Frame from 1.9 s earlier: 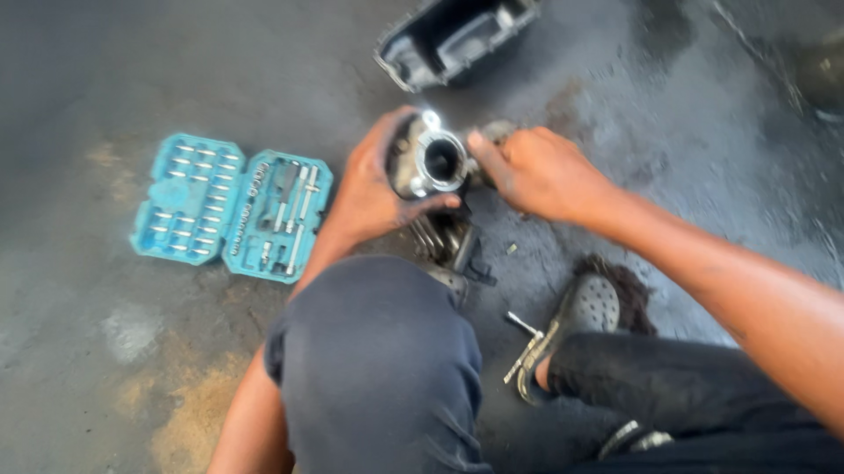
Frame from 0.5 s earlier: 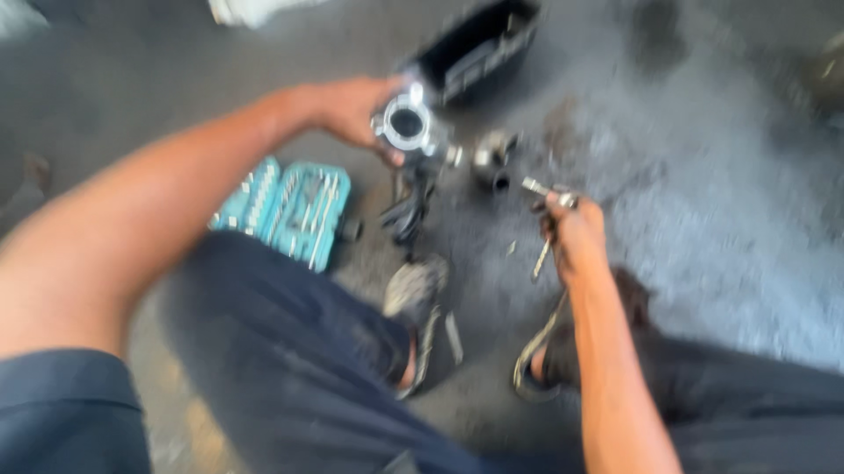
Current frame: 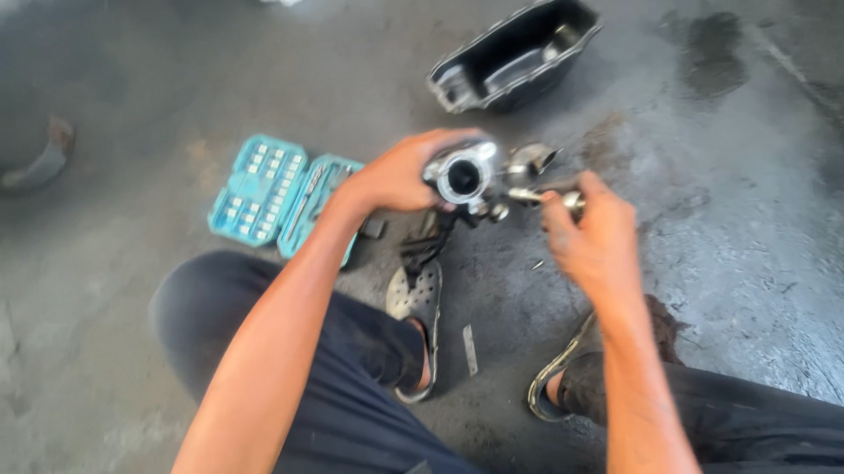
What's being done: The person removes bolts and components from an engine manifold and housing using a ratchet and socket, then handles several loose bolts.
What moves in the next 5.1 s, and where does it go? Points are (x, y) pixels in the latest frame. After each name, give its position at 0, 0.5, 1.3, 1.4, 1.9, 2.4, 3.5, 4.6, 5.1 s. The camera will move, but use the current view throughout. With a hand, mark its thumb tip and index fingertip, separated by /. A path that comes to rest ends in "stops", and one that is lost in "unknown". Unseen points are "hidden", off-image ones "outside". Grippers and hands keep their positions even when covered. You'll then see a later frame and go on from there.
engine manifold with round flanged housing: (455, 198) (458, 196) (454, 210) (453, 207) (453, 186) (447, 160) (409, 166) (486, 255) (493, 275)
chrome ratchet with socket: (562, 203) (527, 188) (502, 249) (507, 236) (492, 178) (491, 129) (434, 113) (554, 248) (563, 254)
left hand: (449, 210)/(480, 134) (458, 213)/(487, 136) (449, 236)/(398, 174) (440, 229)/(392, 172) (452, 239)/(418, 203) (424, 221)/(422, 197) (415, 217)/(406, 198) (490, 307)/(467, 288) (496, 326)/(472, 305)
right hand: (549, 193)/(554, 199) (510, 181)/(523, 183) (484, 200)/(486, 215) (490, 204)/(486, 211) (460, 154)/(503, 192) (457, 108)/(511, 139) (408, 94)/(462, 114) (513, 225)/(565, 259) (514, 231)/(572, 257)

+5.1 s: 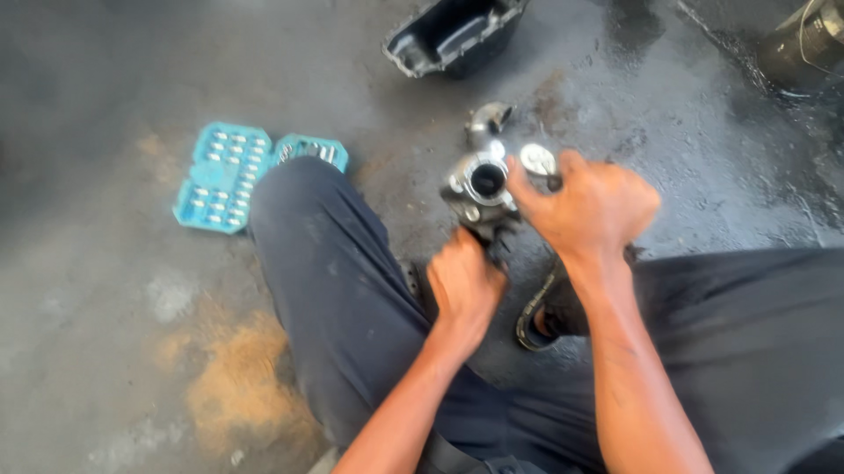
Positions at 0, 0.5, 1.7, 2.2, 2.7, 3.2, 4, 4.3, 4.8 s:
engine manifold with round flanged housing: (480, 211) (474, 196) (511, 209) (503, 223) (506, 168) (512, 207) (514, 189) (512, 188) (509, 196)
chrome ratchet with socket: (546, 166) (531, 133) (582, 171) (612, 180) (637, 191) (588, 135) (570, 129) (554, 77) (530, 158)
left hand: (488, 257)/(464, 241) (496, 281)/(472, 228) (570, 190)/(577, 151) (594, 195)/(579, 177) (619, 155)/(616, 149) (556, 172)/(563, 146) (551, 142)/(550, 128) (548, 141)/(548, 130) (531, 155)/(536, 124)
right hand: (502, 152)/(552, 170) (504, 124)/(549, 147) (594, 169)/(596, 186) (733, 130)/(682, 137) outside/(658, 41) (598, 139)/(612, 107) (590, 155)/(564, 114) (568, 101)/(546, 71) (543, 138)/(594, 125)

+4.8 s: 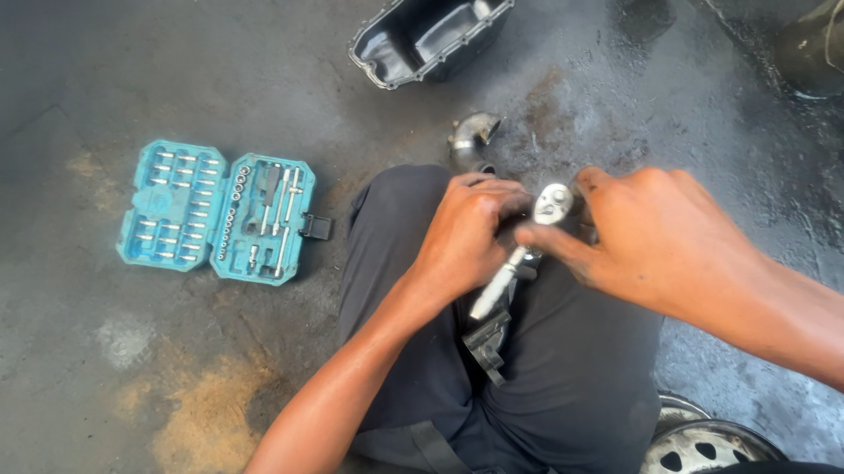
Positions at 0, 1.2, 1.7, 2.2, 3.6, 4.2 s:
engine manifold with round flanged housing: (498, 287) (490, 288) (496, 286) (497, 291) (527, 282) (500, 281)
chrome ratchet with socket: (524, 246) (541, 215) (588, 155) (572, 195) (638, 171) (606, 188)
left hand: (524, 237)/(531, 201) (540, 239)/(543, 194) (545, 235)/(528, 212) (539, 233)/(521, 216) (547, 252)/(564, 195) (569, 239)/(568, 204)
right hand: (539, 233)/(602, 209) (536, 237)/(556, 207) (565, 225)/(532, 203) (567, 231)/(602, 200) (608, 213)/(607, 194) (577, 220)/(617, 152)

